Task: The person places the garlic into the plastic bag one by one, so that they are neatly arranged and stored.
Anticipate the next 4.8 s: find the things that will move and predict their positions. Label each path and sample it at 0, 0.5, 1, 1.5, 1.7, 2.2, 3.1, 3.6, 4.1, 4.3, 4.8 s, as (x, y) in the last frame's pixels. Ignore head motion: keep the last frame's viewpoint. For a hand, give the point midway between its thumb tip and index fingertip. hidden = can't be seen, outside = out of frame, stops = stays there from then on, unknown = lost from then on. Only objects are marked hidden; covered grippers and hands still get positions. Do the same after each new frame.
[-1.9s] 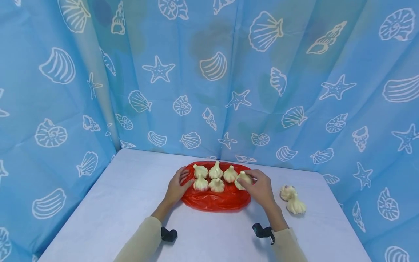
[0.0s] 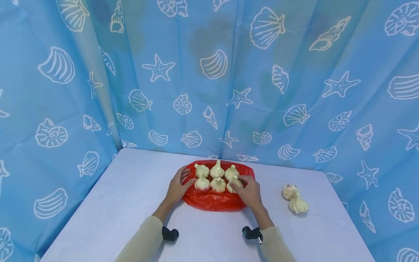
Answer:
right hand: (236, 179) (236, 180) (235, 181) (235, 182) (235, 181) (235, 180) (248, 176) (271, 177) (292, 183) (297, 184) (297, 192)

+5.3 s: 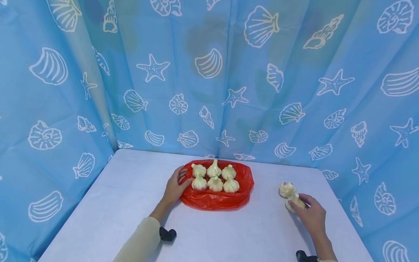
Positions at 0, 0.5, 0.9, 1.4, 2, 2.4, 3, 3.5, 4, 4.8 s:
white garlic bulb: (295, 204) (295, 204) (296, 203) (296, 202) (290, 194) (280, 188) (261, 178) (242, 171) (226, 167) (210, 166)
right hand: (294, 195) (292, 198) (292, 198) (293, 197) (288, 189) (280, 182) (261, 173) (244, 166) (227, 162) (211, 162)

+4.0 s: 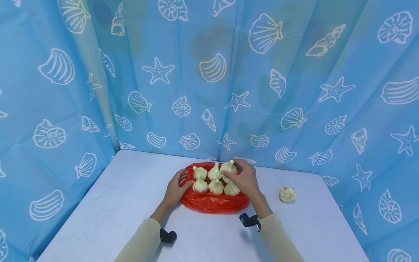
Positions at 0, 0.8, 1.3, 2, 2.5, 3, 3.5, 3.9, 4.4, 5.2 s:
white garlic bulb: (228, 170) (212, 168) (210, 170) (209, 172) (209, 173) stops
right hand: (229, 165) (213, 165) (211, 166) (210, 167) (210, 169) (210, 171) (210, 170) (211, 169) (215, 165) (247, 163)

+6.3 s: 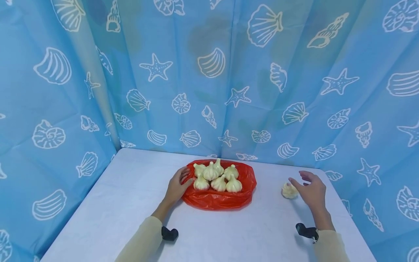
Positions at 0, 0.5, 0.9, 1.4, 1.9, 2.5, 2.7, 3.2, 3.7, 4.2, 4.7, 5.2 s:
white garlic bulb: (289, 191) (289, 191) (290, 189) (289, 189) (289, 193) (289, 203) (290, 204) (290, 204) (290, 205) (286, 199) (279, 189) (268, 180)
right hand: (295, 173) (293, 181) (290, 184) (289, 185) (287, 190) (289, 201) (288, 197) (287, 198) (287, 198) (284, 193) (278, 185) (267, 176)

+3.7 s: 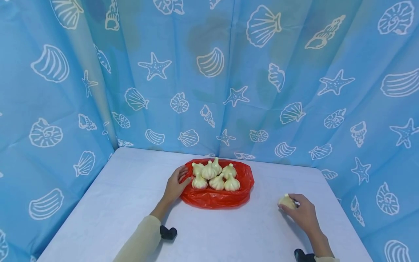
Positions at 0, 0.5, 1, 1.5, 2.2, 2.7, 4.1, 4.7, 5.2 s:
white garlic bulb: (287, 203) (283, 197) (276, 188) (266, 179) (249, 171) (236, 168) (224, 164) stops
right hand: (284, 197) (281, 191) (275, 184) (264, 175) (249, 168) (236, 164) (224, 160) (224, 162) (224, 163)

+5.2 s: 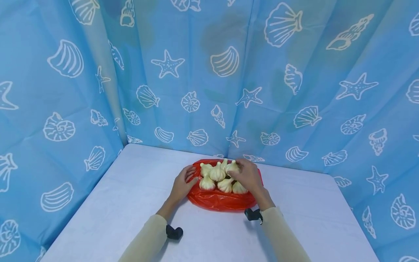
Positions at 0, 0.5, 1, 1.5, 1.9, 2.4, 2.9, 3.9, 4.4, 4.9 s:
left hand: (200, 169) (200, 169) (200, 169) (201, 170) (202, 170) (199, 168) (192, 171) (190, 168) (190, 160) (192, 156)
right hand: (234, 165) (232, 167) (233, 167) (246, 164) (255, 169) (257, 175) (256, 178) (261, 173) (267, 166) (270, 163)

